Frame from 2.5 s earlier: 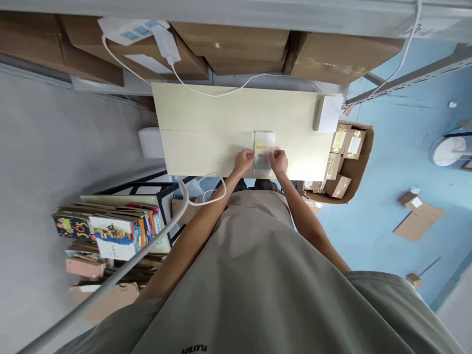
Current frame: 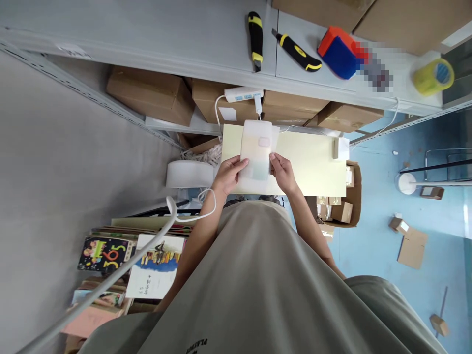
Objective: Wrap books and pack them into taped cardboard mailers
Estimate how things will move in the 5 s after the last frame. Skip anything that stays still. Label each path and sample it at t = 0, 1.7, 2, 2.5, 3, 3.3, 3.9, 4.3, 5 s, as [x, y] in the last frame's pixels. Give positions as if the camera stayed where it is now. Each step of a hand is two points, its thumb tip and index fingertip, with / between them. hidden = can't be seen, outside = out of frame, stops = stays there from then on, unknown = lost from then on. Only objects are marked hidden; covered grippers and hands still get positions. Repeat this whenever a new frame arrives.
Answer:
foam-wrapped book: [257, 152] [237, 145] stops
brown cardboard mailer box: hidden hidden hidden outside outside outside outside outside [265, 199]
right hand: [270, 152]/[273, 167] [243, 150]/[243, 148] [246, 151]/[246, 149] [238, 192]/[240, 190] [225, 263]/[222, 250] [200, 325]/[201, 302] outside outside/[169, 347] [293, 194]/[293, 178]

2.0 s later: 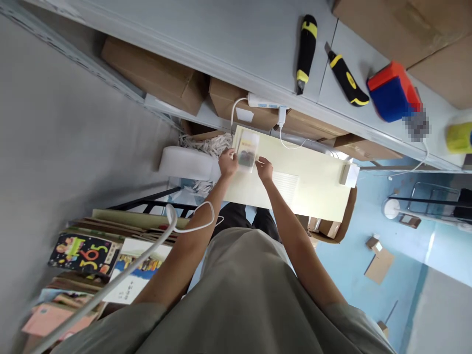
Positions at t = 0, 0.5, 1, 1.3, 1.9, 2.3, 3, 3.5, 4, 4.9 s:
brown cardboard mailer box: hidden outside outside outside outside outside [270, 226] [295, 186] [295, 181] [295, 179]
left hand: [236, 156]/[237, 151] [237, 214]/[238, 211] [205, 302]/[204, 293] outside/[174, 345] outside outside [236, 261]/[229, 250] [276, 192]/[269, 185] [279, 180]/[277, 170] [293, 169]/[281, 156]
right hand: [256, 162]/[256, 158] [244, 214]/[244, 207] [220, 293]/[217, 271] [184, 351]/[186, 321] outside outside [302, 228]/[303, 209] [319, 199]/[317, 198] [323, 197]/[313, 197] [321, 201]/[310, 192]

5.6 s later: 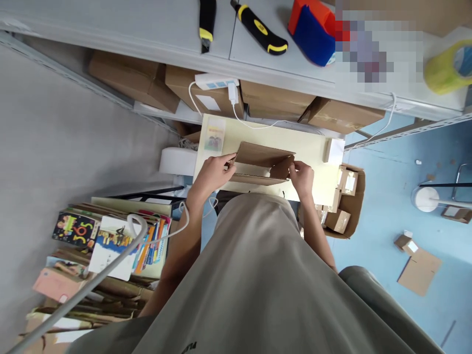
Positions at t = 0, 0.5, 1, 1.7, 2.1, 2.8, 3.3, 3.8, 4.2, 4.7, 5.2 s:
brown cardboard mailer box: [262, 164] [266, 175] [263, 171] [259, 167] [259, 167] [258, 168] [256, 171] [253, 170] [255, 162] [257, 167] [241, 156]
left hand: [231, 167]/[239, 156] [234, 178]/[244, 168] [232, 174]/[240, 162] [241, 168]/[238, 155] [242, 172]/[240, 160] [242, 169]/[240, 162] [239, 169]/[243, 164] [239, 163]/[240, 163] [240, 156]/[241, 155] [239, 154]/[244, 153] [266, 80]/[275, 82]
right hand: [290, 162]/[286, 166] [298, 165]/[294, 171] [284, 162]/[284, 168] [278, 165]/[279, 159] [277, 171]/[280, 165] [275, 176]/[282, 165] [276, 175]/[281, 170] [276, 168]/[283, 170] [277, 164]/[281, 167] [278, 167]/[278, 168] [313, 57]/[323, 36]

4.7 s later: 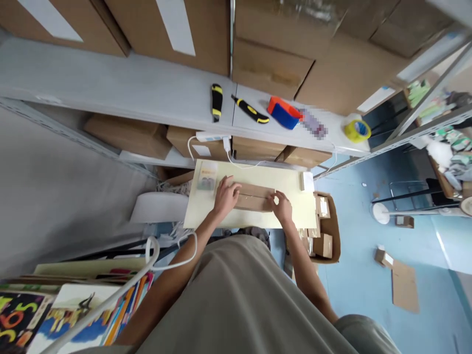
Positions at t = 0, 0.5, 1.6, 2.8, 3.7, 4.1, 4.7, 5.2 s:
brown cardboard mailer box: [254, 198] [243, 190] [243, 190] [243, 190] [246, 194] [249, 196] [248, 199] [253, 202]
blue and orange tape dispenser: [284, 112] [282, 113] [257, 192] [268, 193] [252, 186] [251, 187] [253, 184] [250, 187]
left hand: [237, 189]/[241, 188] [262, 139]/[268, 140] [248, 199]/[245, 190] [225, 185]/[224, 190] [232, 187]/[232, 192] [234, 192]/[232, 194] [249, 205]/[249, 177] [248, 201]/[246, 187]
right hand: [271, 196]/[270, 197] [286, 126]/[289, 115] [250, 204]/[249, 201] [265, 198]/[284, 201] [243, 189]/[265, 192] [239, 190]/[261, 191] [239, 189]/[257, 186] [237, 192]/[254, 192]

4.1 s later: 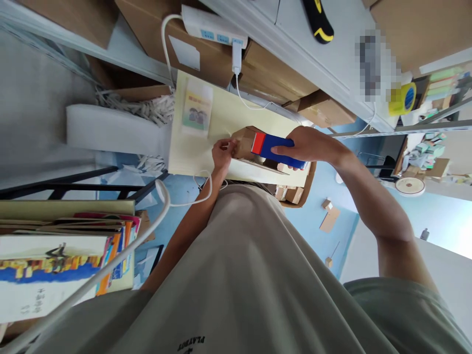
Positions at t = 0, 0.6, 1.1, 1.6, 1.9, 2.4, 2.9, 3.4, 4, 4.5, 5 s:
brown cardboard mailer box: [254, 151] [264, 160] [266, 164] [264, 166] [264, 166] [266, 164] [269, 161] [263, 160] [257, 159] [256, 160] [298, 162]
blue and orange tape dispenser: [278, 149] [283, 146] [277, 149] [282, 156] [285, 161] [283, 161] [312, 170] [307, 167] [296, 166] [287, 169] [321, 122]
left hand: [234, 141]/[230, 142] [262, 166]/[265, 130] [257, 159]/[256, 140] [250, 161]/[250, 155] [249, 162]/[248, 156] [251, 166]/[247, 155] [250, 164]/[243, 154] [245, 165]/[239, 152] [238, 164]/[234, 150] [237, 164]/[234, 150] [319, 134]/[325, 127]
right hand: [266, 152]/[289, 157] [269, 152]/[290, 152] [265, 154]/[284, 158] [266, 163]/[283, 161] [273, 169]/[287, 172] [278, 168]/[288, 169] [316, 174]/[320, 173] [313, 172]/[314, 170] [300, 170]/[301, 171] [291, 170]/[292, 171] [330, 138]/[330, 130]

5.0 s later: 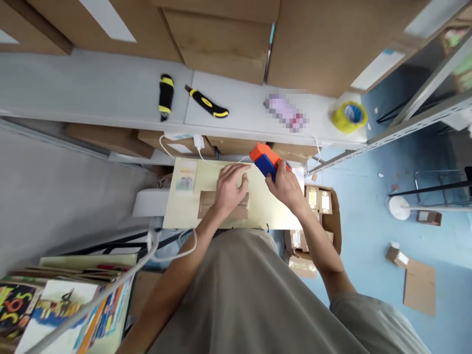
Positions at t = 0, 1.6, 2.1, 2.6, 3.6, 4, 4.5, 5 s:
brown cardboard mailer box: [223, 206] [236, 204] [238, 193] [235, 197] [235, 196] [236, 193] [233, 194] [228, 193]
blue and orange tape dispenser: [268, 161] [252, 109] stops
left hand: [243, 175]/[249, 167] [217, 202]/[219, 198] [219, 207]/[222, 205] [213, 190]/[216, 188] [211, 196]/[211, 202] [210, 192]/[210, 198] [192, 185]/[185, 181] [188, 186]/[189, 181]
right hand: [269, 174]/[273, 166] [264, 207]/[261, 211] [256, 210]/[256, 207] [258, 192]/[260, 191] [264, 195]/[264, 201] [263, 191]/[266, 200] [258, 190]/[263, 193] [251, 198]/[256, 201]

